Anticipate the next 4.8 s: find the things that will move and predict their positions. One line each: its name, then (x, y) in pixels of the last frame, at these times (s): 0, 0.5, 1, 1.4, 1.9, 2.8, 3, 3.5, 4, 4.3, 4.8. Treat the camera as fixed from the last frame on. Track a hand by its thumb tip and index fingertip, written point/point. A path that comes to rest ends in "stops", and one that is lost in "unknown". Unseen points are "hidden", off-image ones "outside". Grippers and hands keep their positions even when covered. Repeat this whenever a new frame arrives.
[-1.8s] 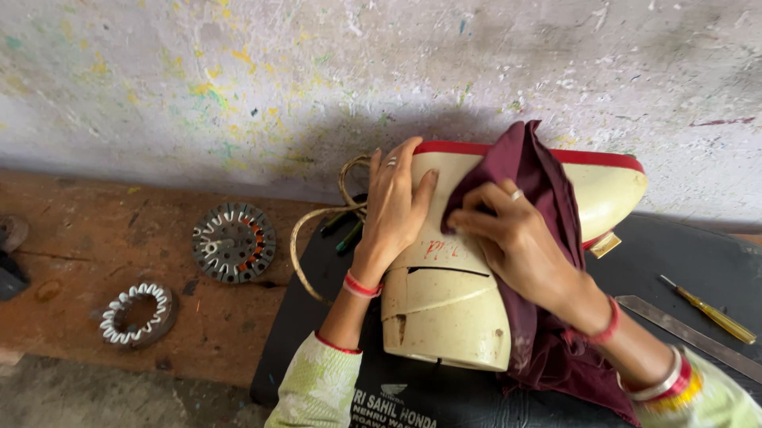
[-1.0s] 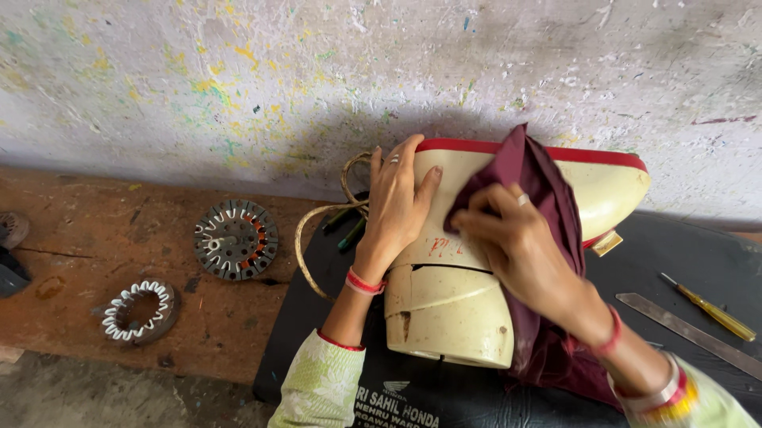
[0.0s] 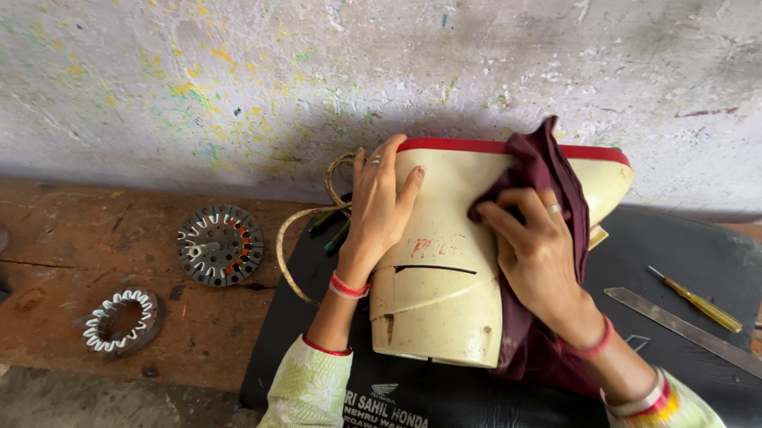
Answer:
cream and red mixer grinder base: (450, 234) (454, 235) (453, 235) (452, 233) (454, 233) (449, 239) (453, 237) (467, 234) stops
maroon cloth: (554, 238) (559, 241) (549, 257) (545, 256) (546, 257) (535, 236) (540, 247) (589, 287) (572, 239) (558, 268) (560, 270)
left hand: (419, 169)/(401, 136) (420, 169)/(402, 138) (419, 170)/(400, 138) (419, 169)/(400, 137) (418, 169)/(399, 136) (413, 166)/(391, 125) (422, 165)/(407, 137) (432, 167)/(418, 139) (429, 165)/(408, 135) (426, 167)/(406, 136) (426, 169)/(417, 138)
right hand: (497, 223)/(480, 207) (494, 219)/(479, 205) (498, 192)/(482, 179) (495, 184)/(483, 176) (494, 179)/(480, 174) (425, 172)/(414, 165) (458, 166)/(448, 159) (631, 167)/(625, 155) (502, 176)/(493, 163) (536, 159)/(529, 151) (534, 159)/(526, 152)

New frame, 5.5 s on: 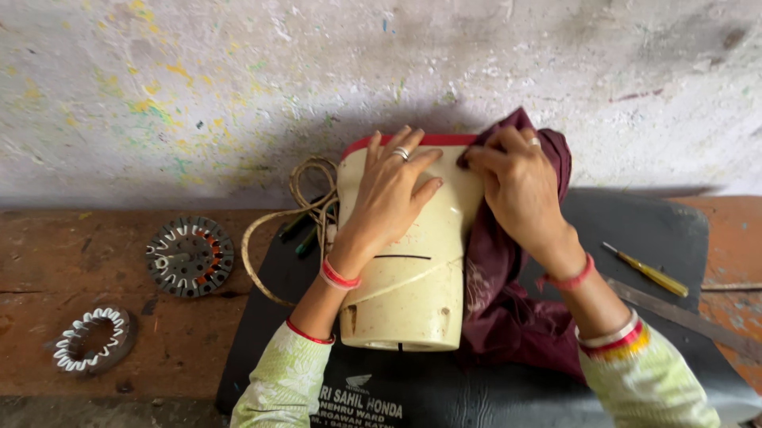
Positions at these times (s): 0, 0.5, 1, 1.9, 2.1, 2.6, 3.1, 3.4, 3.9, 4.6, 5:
cream and red mixer grinder base: (423, 224) (442, 218) (439, 220) (434, 224) (434, 224) (413, 210) (399, 209) (379, 214) (371, 211) stops
maroon cloth: (506, 259) (543, 308) stops
yellow screwdriver: (649, 271) (649, 271) (643, 261) (589, 196) (574, 189) (555, 197) (534, 217) (533, 230) (528, 243) (534, 245) (519, 254)
small cream control knob: (548, 218) (548, 218) (548, 218) (548, 218) (548, 218) (548, 218) (548, 218) (548, 218) (501, 209) stops
left hand: (440, 180)/(435, 152) (435, 169)/(428, 138) (416, 163)/(416, 144) (405, 354)/(360, 299) (381, 329)/(348, 290) (302, 226)/(285, 187) (329, 117)/(318, 106) (466, 223)/(464, 218) (487, 214)/(499, 175) (487, 216)/(500, 191) (489, 214)/(503, 194)
right hand: (480, 159)/(471, 153) (593, 246)/(588, 240) (661, 273)/(664, 272) (578, 199)/(561, 191) (565, 195)/(549, 190) (537, 206)/(535, 191) (526, 229)/(526, 220) (533, 236)/(544, 224) (536, 248)/(541, 243) (527, 248)/(524, 233) (516, 269)/(520, 245)

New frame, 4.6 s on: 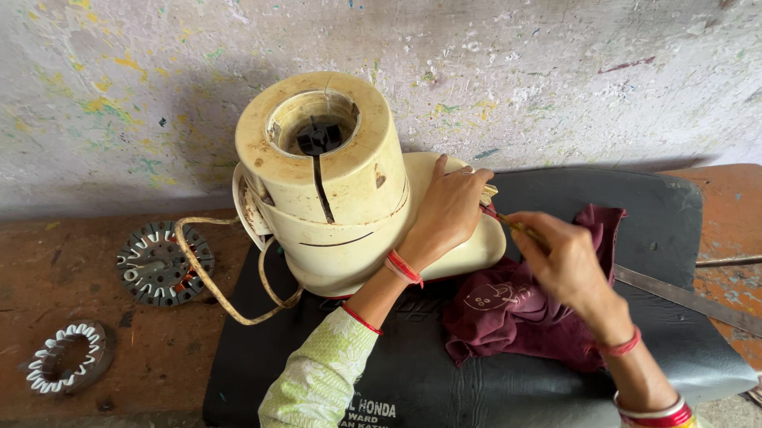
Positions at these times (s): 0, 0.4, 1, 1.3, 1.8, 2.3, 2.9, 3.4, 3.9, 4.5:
yellow screwdriver: (522, 229) (506, 239) (503, 238) (511, 234) (532, 215) (493, 231) (496, 230) (491, 233) (498, 232) (522, 218)
right hand: (515, 233)/(511, 217) (505, 255)/(508, 230) (501, 252)/(507, 228) (510, 241)/(510, 225) (513, 217)/(513, 205) (499, 242)/(495, 225) (496, 242)/(500, 228) (492, 242)/(495, 232) (496, 238)/(502, 227) (504, 213)/(510, 204)

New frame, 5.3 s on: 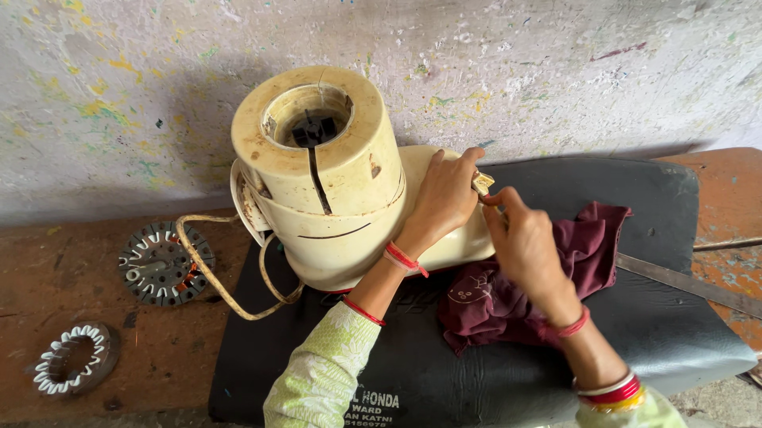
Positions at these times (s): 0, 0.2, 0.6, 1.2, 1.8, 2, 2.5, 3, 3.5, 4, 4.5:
maroon cloth: (526, 288) (526, 288) (526, 288) (526, 288) (526, 288) (526, 288) (518, 290) (499, 266) (469, 276) (483, 286) (492, 291)
yellow screwdriver: (501, 214) (495, 187) (502, 212) (507, 170) (502, 165) (532, 163) (539, 201) (543, 189) stops
small cream control knob: (482, 183) (485, 175) (487, 183) (490, 183) (495, 187) (489, 172) (468, 221) (455, 193) (458, 195) (462, 198) (453, 202)
left hand: (467, 182)/(479, 155) (467, 186)/(481, 157) (473, 184)/(488, 177) (470, 184)/(483, 162) (506, 205)/(502, 174) (503, 187)/(500, 163) (458, 183)/(491, 194) (449, 166)/(475, 148) (457, 171)/(484, 175) (454, 172)/(479, 179) (441, 169)/(471, 159)
right hand: (488, 210)/(491, 204) (487, 192)/(489, 183) (516, 224)/(512, 206) (499, 181)/(494, 182) (508, 186)/(499, 188) (524, 176)/(518, 183) (529, 226)/(534, 217) (516, 182)/(512, 174) (464, 197)/(470, 186) (465, 216)/(473, 211) (467, 210)/(477, 206)

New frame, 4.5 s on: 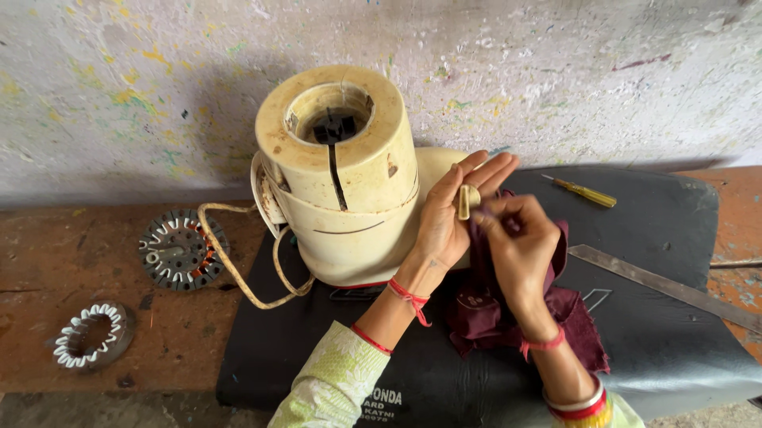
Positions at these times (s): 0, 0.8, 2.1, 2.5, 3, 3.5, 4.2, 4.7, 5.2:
small cream control knob: (467, 201) (463, 206) (466, 209) (461, 204) (460, 201) (460, 194) hidden hidden (484, 190)
left hand: (456, 166)/(486, 158) (465, 175)/(484, 154) (466, 173)/(486, 155) (461, 173)/(481, 150) (460, 170)/(479, 145) (451, 165)/(475, 146) (419, 162)/(486, 156) (419, 166)/(485, 156) (475, 175)/(483, 156)
right hand: (480, 209)/(490, 206) (479, 197)/(488, 196) (480, 206)/(489, 212) (475, 188)/(485, 192) (473, 185)/(482, 185) (474, 179)/(480, 174) (465, 180)/(480, 179) (465, 181)/(482, 186) (488, 201)/(495, 202)

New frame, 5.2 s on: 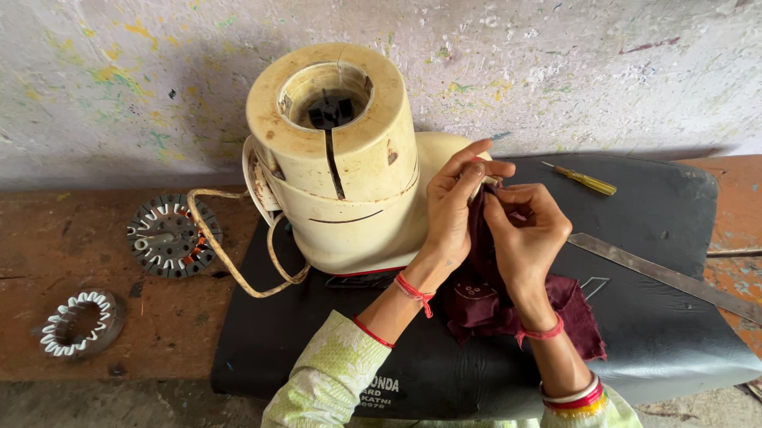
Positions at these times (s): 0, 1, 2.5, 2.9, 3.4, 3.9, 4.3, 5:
small cream control knob: (489, 182) (484, 183) hidden (466, 186) (464, 197) (466, 198) (465, 197) (464, 190)
left hand: (481, 166)/(490, 146) (482, 170)/(483, 160) (463, 156)/(484, 142) (466, 156)/(485, 148) (467, 156)/(489, 143) (469, 158)/(488, 140) (464, 159)/(484, 139) (452, 148)/(478, 132)
right hand: (494, 193)/(502, 195) (487, 192)/(498, 199) (472, 178)/(475, 165) (463, 204)/(473, 176) (482, 169)/(491, 174) (484, 179)/(488, 186) (484, 191)/(487, 197) (480, 180)/(491, 184)

